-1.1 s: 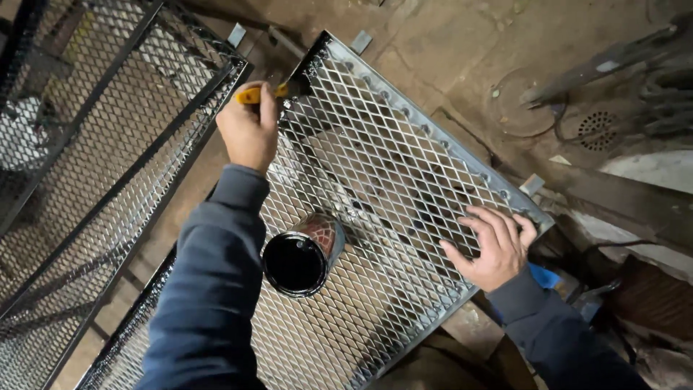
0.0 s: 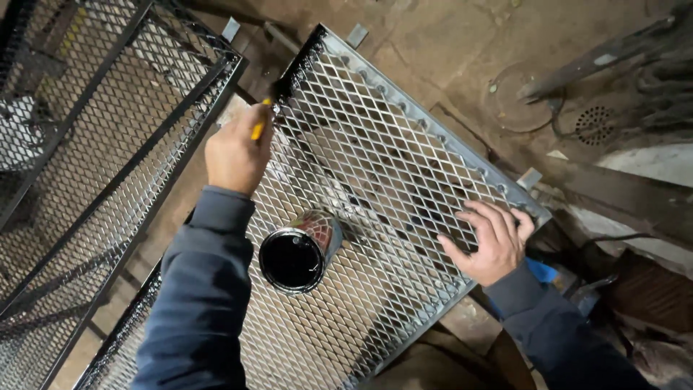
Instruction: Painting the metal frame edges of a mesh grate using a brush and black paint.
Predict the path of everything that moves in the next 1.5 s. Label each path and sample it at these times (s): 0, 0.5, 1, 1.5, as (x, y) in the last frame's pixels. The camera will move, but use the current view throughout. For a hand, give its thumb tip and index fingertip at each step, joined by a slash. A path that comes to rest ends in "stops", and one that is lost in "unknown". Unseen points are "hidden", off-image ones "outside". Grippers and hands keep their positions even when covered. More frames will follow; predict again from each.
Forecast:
paintbrush with yellow handle: (266, 109) (295, 86) (291, 75) (304, 51)
left hand: (266, 120)/(260, 107) (296, 91)/(282, 93) (297, 77)/(293, 65) (312, 57)/(304, 46)

